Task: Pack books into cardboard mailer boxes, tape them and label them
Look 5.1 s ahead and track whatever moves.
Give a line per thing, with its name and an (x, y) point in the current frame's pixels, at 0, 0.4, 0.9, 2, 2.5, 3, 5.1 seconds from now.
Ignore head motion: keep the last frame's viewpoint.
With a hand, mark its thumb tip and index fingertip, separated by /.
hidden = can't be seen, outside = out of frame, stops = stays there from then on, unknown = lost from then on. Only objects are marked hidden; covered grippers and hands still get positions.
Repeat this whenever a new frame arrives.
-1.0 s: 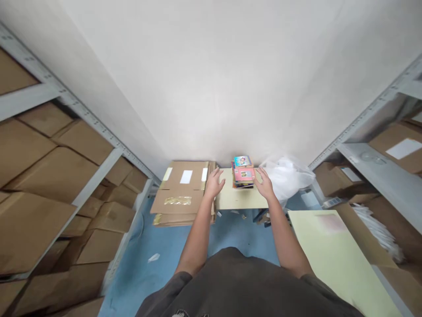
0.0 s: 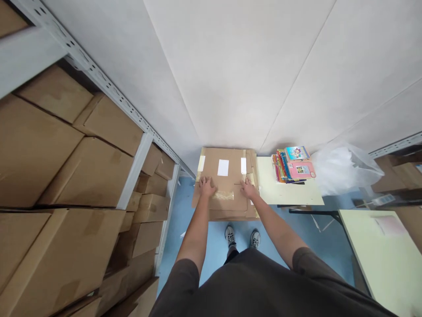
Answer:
brown cardboard mailer box with white labels: (253, 185) (253, 185) (250, 189) (260, 180) (292, 170) (280, 171) outside
left hand: (215, 188)/(209, 178) (210, 191)/(198, 183) (214, 192)/(205, 183) (215, 191)/(207, 185) (218, 192)/(210, 184) (248, 174)/(246, 171) outside
right hand: (242, 189)/(240, 181) (238, 189)/(237, 180) (251, 183)/(251, 180) (272, 173)/(273, 171) (321, 161)/(325, 157) (324, 173)/(326, 169) outside

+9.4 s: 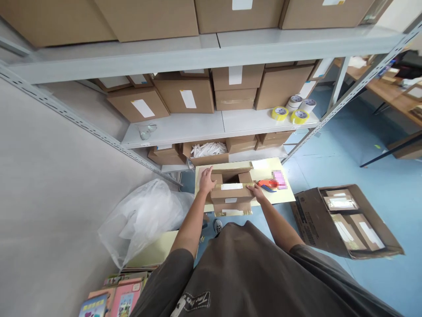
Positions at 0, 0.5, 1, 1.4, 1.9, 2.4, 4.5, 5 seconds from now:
orange and blue tape dispenser: (268, 185) (272, 182) (267, 181) (268, 178) (248, 179) (247, 181) (244, 177) (241, 179)
left hand: (218, 181)/(215, 170) (217, 182)/(209, 176) (217, 180)/(209, 176) (218, 180)/(210, 176) (224, 179)/(216, 175) (222, 180)/(216, 175) (210, 181)/(214, 182) (213, 183)/(213, 185)
right hand: (247, 186)/(247, 184) (260, 180)/(261, 174) (267, 188)/(267, 184) (268, 183)/(269, 180) (249, 181)/(250, 181) (246, 181)/(251, 183) (242, 178)/(248, 178) (238, 179)/(243, 179)

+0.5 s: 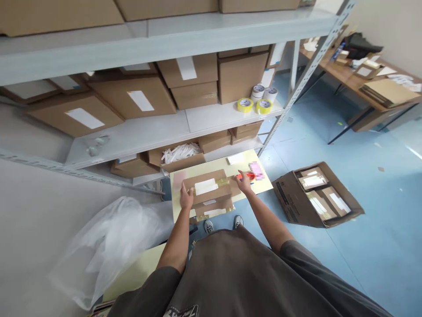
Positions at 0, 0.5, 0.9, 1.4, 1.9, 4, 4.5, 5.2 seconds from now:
orange and blue tape dispenser: (247, 177) (244, 175) (244, 173) (220, 179) (219, 181) (217, 178) (215, 180) (219, 179)
left hand: (192, 188)/(184, 183) (192, 186)/(183, 183) (193, 185)/(185, 182) (199, 183)/(190, 180) (197, 184)/(191, 181) (184, 189)/(189, 188) (189, 189)/(189, 191) (196, 183)/(199, 188)
right hand: (235, 177)/(236, 171) (246, 182)/(245, 178) (246, 177)/(246, 174) (223, 181)/(224, 180) (220, 182)/(226, 182) (216, 179)/(223, 178) (213, 181)/(218, 179) (215, 181)/(221, 177)

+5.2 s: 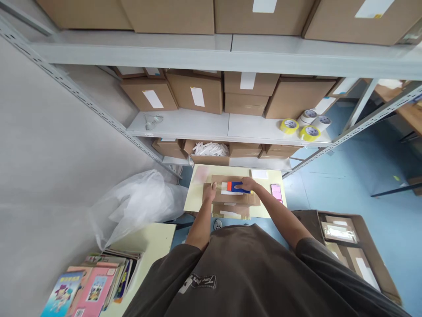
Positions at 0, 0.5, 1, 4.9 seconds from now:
brown cardboard mailer box with white labels: (232, 195) (234, 192) (233, 194) (233, 180)
orange and blue tape dispenser: (238, 188) (279, 190) (264, 195) (265, 198)
left hand: (215, 182)/(215, 187) (214, 182)/(213, 186) (214, 182)/(212, 185) (224, 178)/(221, 173)
right hand: (234, 187)/(240, 186) (275, 191)/(281, 190) (261, 194)/(264, 196) (250, 181)/(248, 176)

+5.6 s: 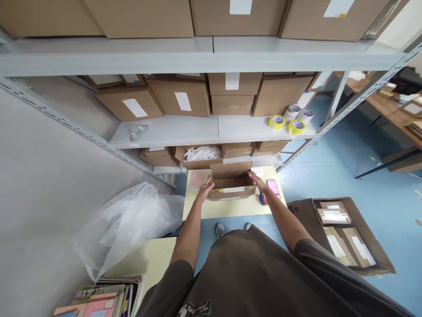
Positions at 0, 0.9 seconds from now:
left hand: (214, 182)/(215, 184) (222, 205)/(218, 198)
right hand: (248, 177)/(246, 172) (241, 178)/(240, 167)

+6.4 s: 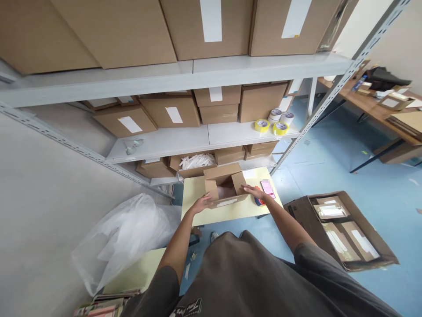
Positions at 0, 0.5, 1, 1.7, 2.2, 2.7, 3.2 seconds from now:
orange and blue tape dispenser: (258, 199) (258, 199) (258, 199) (256, 191) (257, 195) (253, 181) (224, 183)
left hand: (213, 204)/(213, 198) (209, 189)/(200, 181) (205, 178)/(205, 180) (204, 183)/(197, 181) (204, 182)/(197, 178) (207, 182)/(198, 179) (206, 185)/(200, 179)

